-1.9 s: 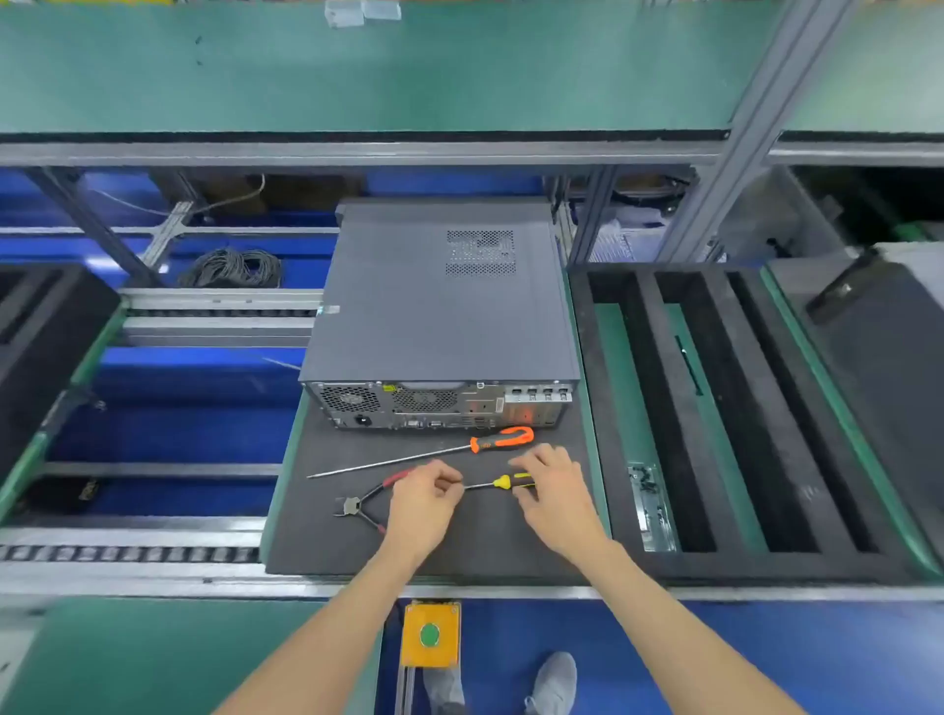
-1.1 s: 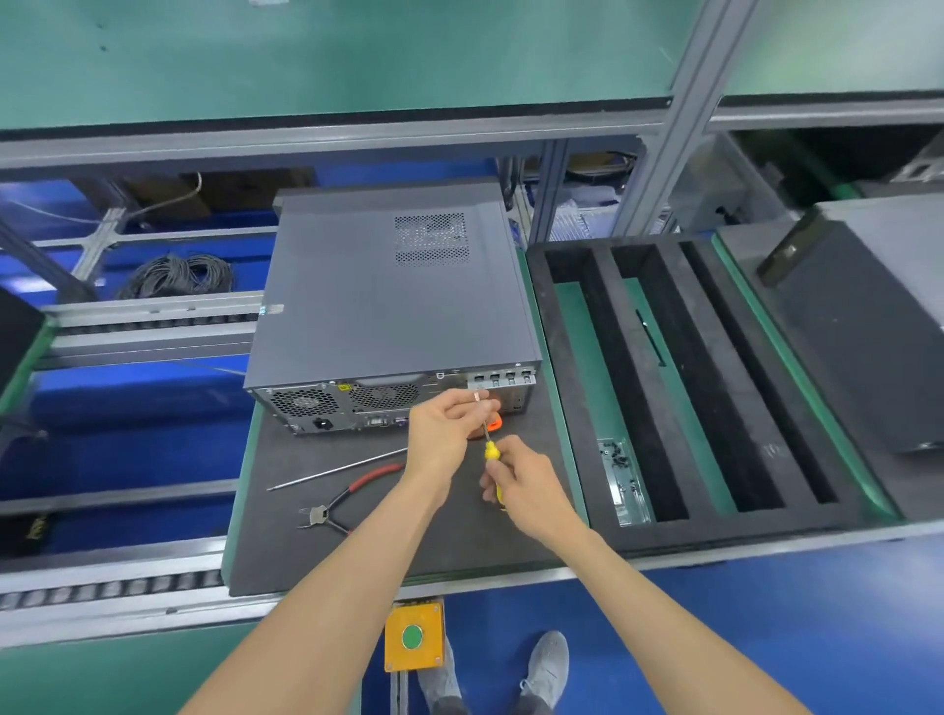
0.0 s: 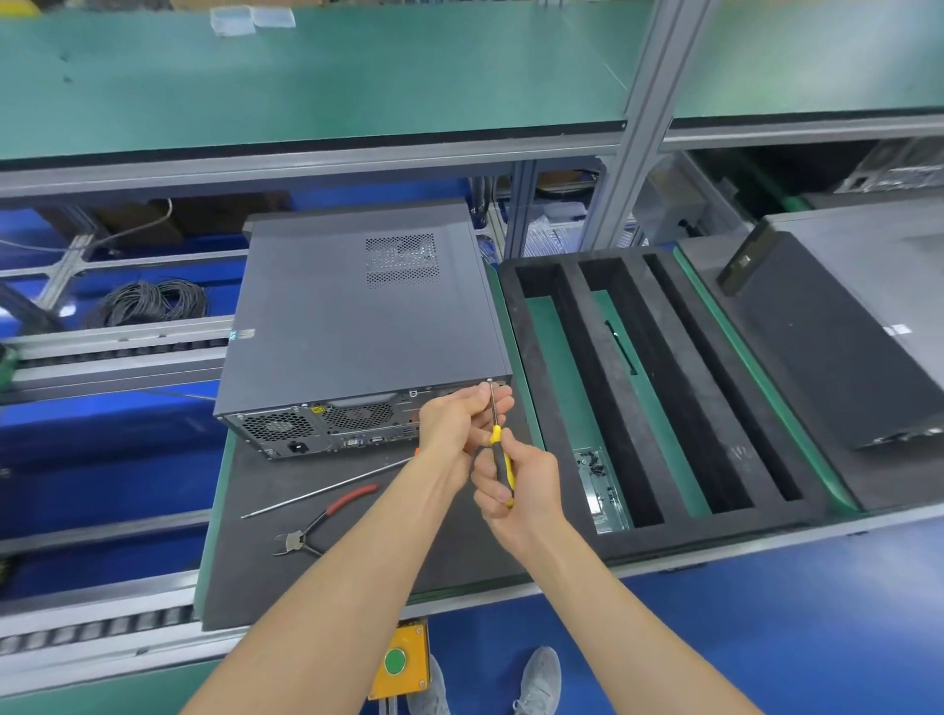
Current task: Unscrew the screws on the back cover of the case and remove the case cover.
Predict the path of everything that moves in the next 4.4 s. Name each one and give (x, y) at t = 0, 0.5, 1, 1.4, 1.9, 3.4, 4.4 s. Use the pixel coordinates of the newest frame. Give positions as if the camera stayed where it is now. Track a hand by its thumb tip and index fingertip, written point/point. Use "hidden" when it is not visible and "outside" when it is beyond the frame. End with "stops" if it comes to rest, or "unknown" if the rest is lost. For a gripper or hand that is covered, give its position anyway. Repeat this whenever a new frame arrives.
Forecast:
right hand: (499, 430)/(474, 439) (509, 428)/(500, 449) (510, 429)/(488, 451) (513, 428)/(487, 453) (499, 431)/(488, 450) (493, 430)/(498, 439) (499, 433)/(502, 438)

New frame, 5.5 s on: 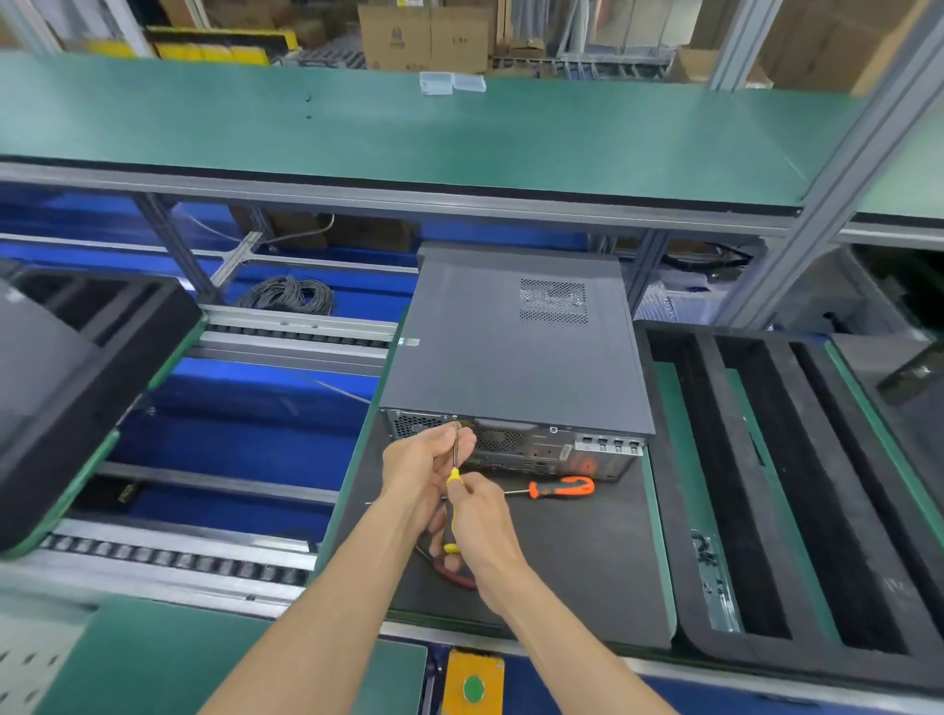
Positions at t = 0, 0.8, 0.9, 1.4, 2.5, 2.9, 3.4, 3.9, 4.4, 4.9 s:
right hand: (456, 476)/(437, 492) (434, 482)/(427, 501) (426, 479)/(427, 503) (417, 500)/(418, 513) (425, 493)/(421, 506) (434, 495)/(411, 497) (427, 494)/(420, 504) (416, 495)/(419, 507) (428, 501)/(416, 504) (414, 500)/(429, 509)

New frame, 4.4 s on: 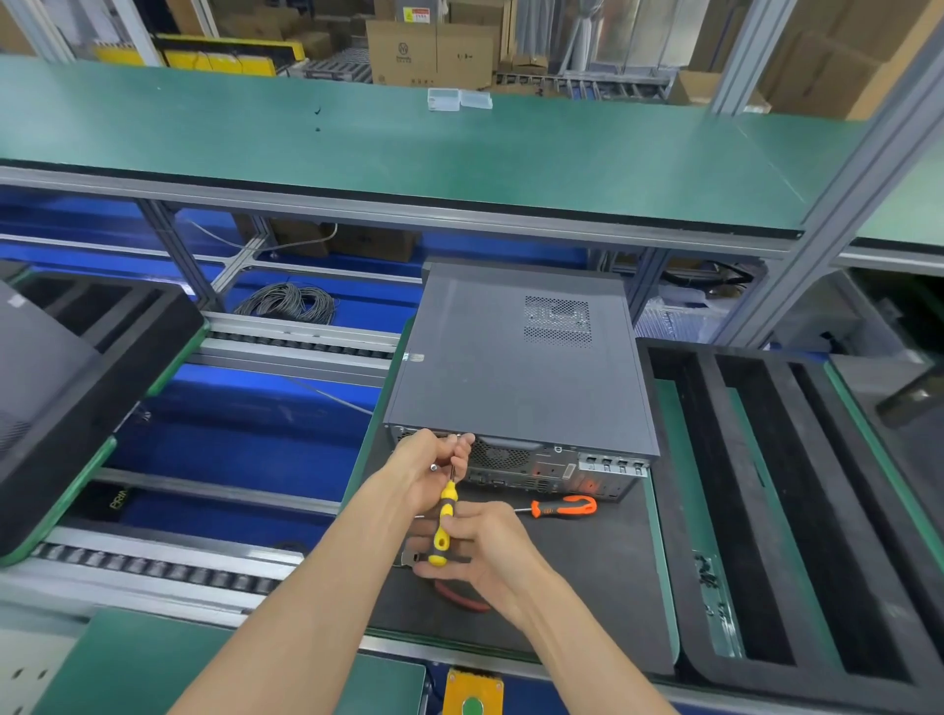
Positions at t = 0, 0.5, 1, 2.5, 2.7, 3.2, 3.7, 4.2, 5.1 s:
yellow-handled screwdriver: (448, 498) (448, 498) (448, 499) (475, 500) (529, 475) (703, 489) (733, 515) (629, 472) (529, 534)
left hand: (457, 451)/(476, 442) (457, 450)/(476, 441) (457, 445)/(477, 440) (451, 461)/(453, 467) (503, 457)/(499, 480) (685, 500)/(704, 522) (749, 502)/(721, 531) (573, 458)/(602, 475) (518, 422)/(500, 440)
right hand: (433, 518)/(421, 520) (419, 517)/(433, 526) (442, 503)/(428, 515) (482, 525)/(466, 524) (541, 510)/(532, 501) (744, 518)/(759, 522) (793, 536)/(809, 537) (664, 487)/(681, 494) (564, 526)/(552, 502)

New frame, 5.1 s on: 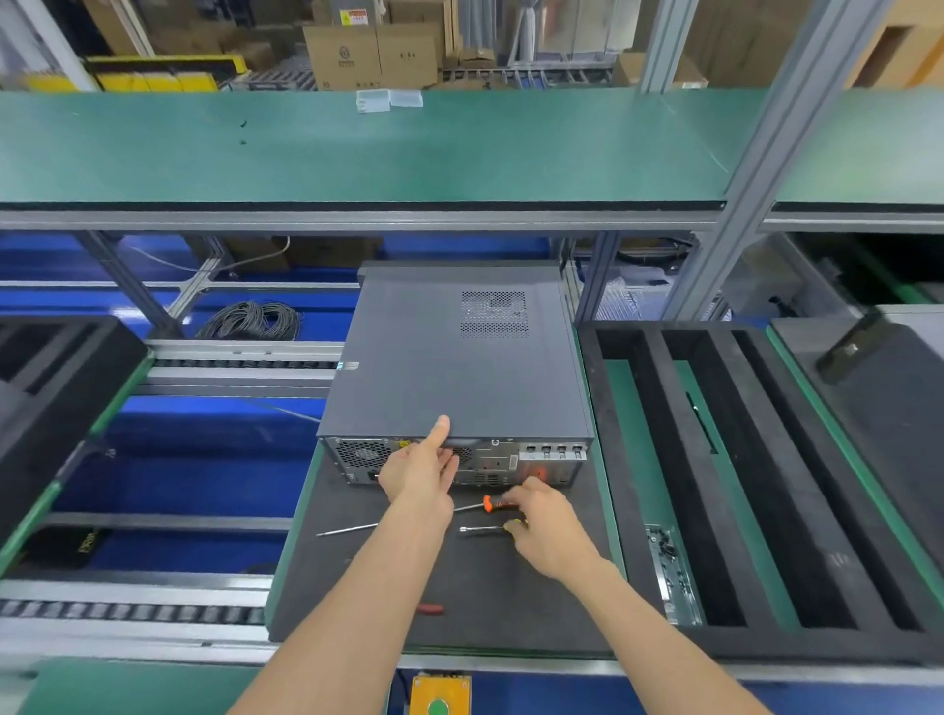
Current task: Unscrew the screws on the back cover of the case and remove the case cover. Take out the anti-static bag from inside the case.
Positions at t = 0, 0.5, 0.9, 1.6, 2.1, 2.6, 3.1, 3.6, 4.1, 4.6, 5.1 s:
gray case cover panel: (457, 355) (457, 355) (457, 358) (446, 345) (606, 352) (726, 419) (833, 423) stops
translucent anti-static bag: hidden hidden hidden hidden (447, 386) (447, 386) (447, 386) (447, 386) (447, 386) (485, 361) (477, 357)
left hand: (451, 420)/(437, 439) (452, 423)/(432, 435) (447, 429)/(433, 433) (420, 404)/(381, 366) (563, 345)/(555, 292) (726, 386)/(721, 338) (889, 367)/(880, 352) (732, 331)/(737, 324) (483, 385)/(511, 346) (468, 349)/(490, 333) (420, 342)/(427, 303)
right hand: (511, 517)/(500, 494) (490, 428)/(480, 447) (504, 429)/(494, 449) (551, 415)/(553, 388) (654, 416)/(661, 392) (793, 481)/(788, 469) outside/(872, 489) (802, 419)/(763, 398) (523, 368)/(509, 343) (502, 381)/(512, 343) (541, 351)/(524, 308)

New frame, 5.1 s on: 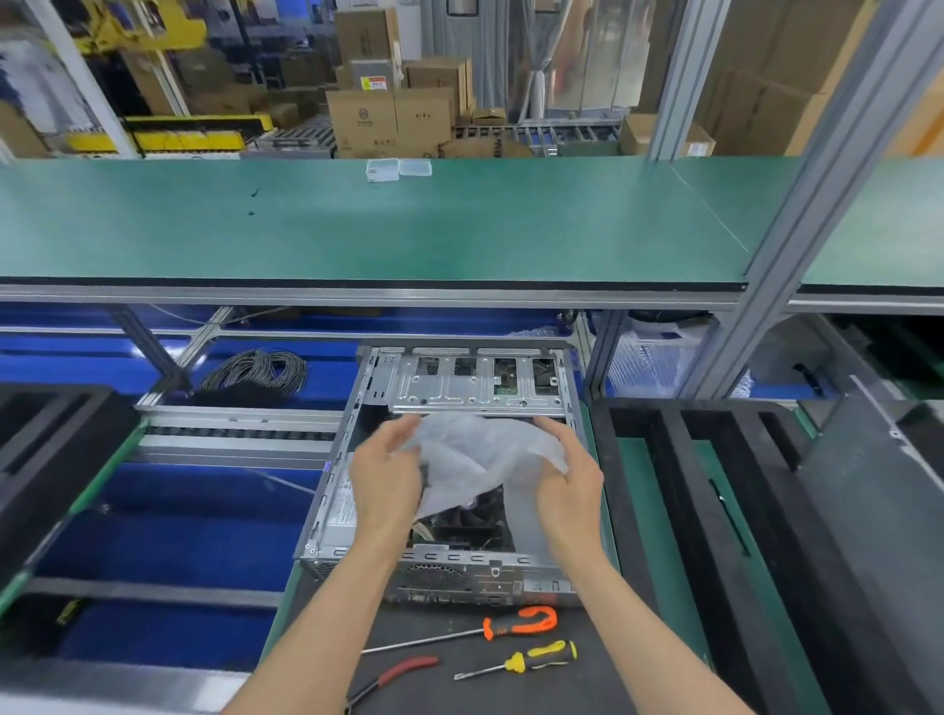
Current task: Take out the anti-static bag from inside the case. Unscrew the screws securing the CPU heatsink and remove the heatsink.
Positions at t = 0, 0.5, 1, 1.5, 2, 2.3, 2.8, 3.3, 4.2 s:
translucent anti-static bag: (479, 457) (582, 392) (537, 358) (345, 461) outside outside outside outside hidden
left hand: (413, 452)/(422, 410) (514, 472)/(512, 396) (460, 363)/(449, 354) (265, 459)/(265, 445) outside/(5, 706) outside outside (123, 648)/(116, 614) (480, 495)/(486, 453)
right hand: (550, 468)/(530, 418) (596, 417)/(584, 418) (547, 437)/(547, 448) (442, 426)/(446, 460) (234, 597)/(250, 586) outside outside (216, 649)/(192, 622) (504, 515)/(501, 483)

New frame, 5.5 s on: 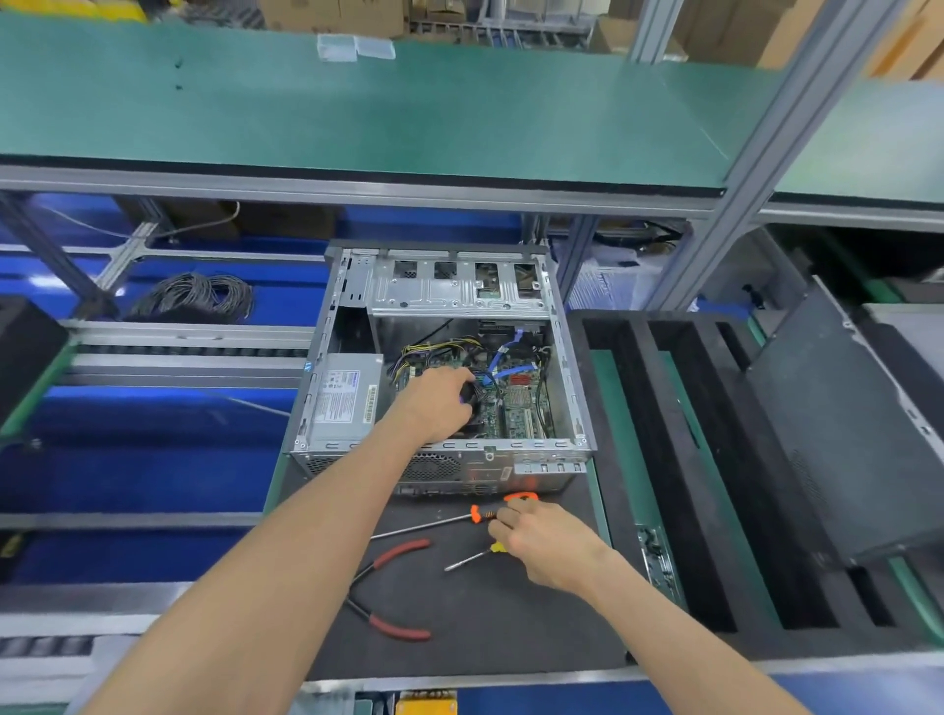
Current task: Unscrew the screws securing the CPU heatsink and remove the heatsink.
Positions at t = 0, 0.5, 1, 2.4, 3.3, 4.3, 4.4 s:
yellow-handled screwdriver: (497, 547) (530, 393) (522, 342) (489, 337) hidden hidden hidden
left hand: (462, 401)/(472, 373) (455, 400)/(476, 384) (483, 360)/(466, 364) (449, 386)/(459, 389) (446, 384)/(461, 395) (443, 383)/(450, 387) (450, 388)/(445, 378)
right hand: (526, 537)/(502, 525) (541, 403)/(535, 393) (528, 348)/(523, 337) (476, 340)/(483, 332) (484, 352)/(472, 351) (487, 360)/(470, 357) (467, 340)/(473, 325)

